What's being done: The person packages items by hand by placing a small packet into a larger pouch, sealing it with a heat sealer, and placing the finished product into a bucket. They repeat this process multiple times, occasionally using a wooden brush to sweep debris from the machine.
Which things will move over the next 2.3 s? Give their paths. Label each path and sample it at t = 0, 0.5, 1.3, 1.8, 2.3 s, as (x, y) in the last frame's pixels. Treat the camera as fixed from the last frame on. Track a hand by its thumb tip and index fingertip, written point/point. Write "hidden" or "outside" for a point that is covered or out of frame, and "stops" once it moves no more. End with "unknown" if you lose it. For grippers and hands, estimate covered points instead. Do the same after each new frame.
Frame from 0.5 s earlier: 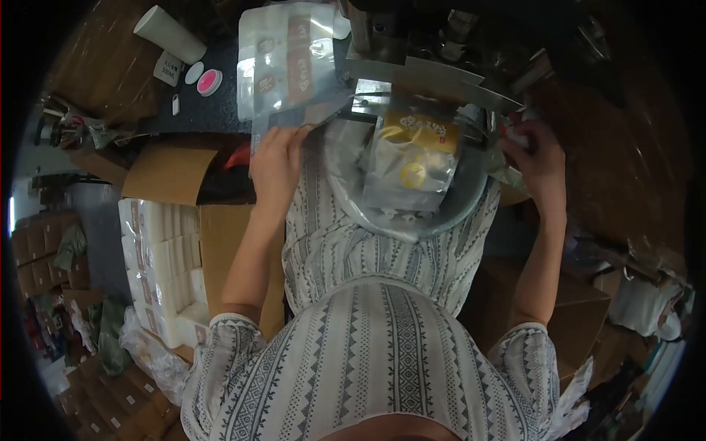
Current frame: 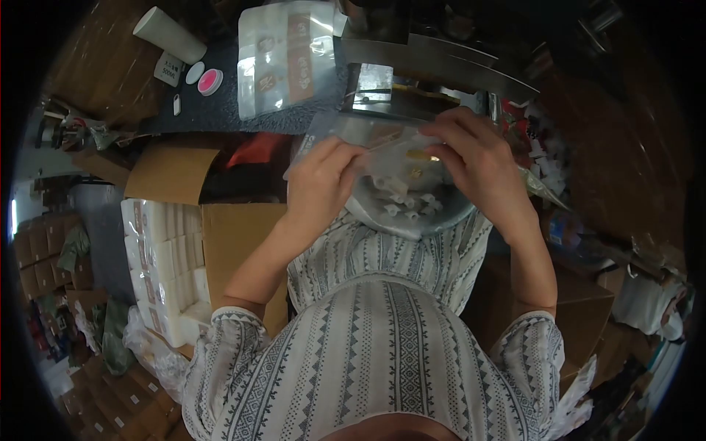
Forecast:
clear pouch with yellow and brown print: (373, 143) (415, 163) (423, 160) (423, 160) hidden
clear pouch with yellow and brown print: (287, 60) (287, 60) (302, 94) (355, 129) (417, 165)
small white plastic spout: hidden hidden hidden (458, 135) (432, 98)
left hand: (359, 160)/(359, 153) (409, 112)/(412, 127) (303, 135)/(300, 135) (344, 150)/(343, 146) (413, 138)/(408, 146)
right hand: (436, 148)/(433, 126) (508, 123)/(515, 111) (518, 136)/(516, 127) (459, 138)/(455, 125) (472, 135)/(471, 111)

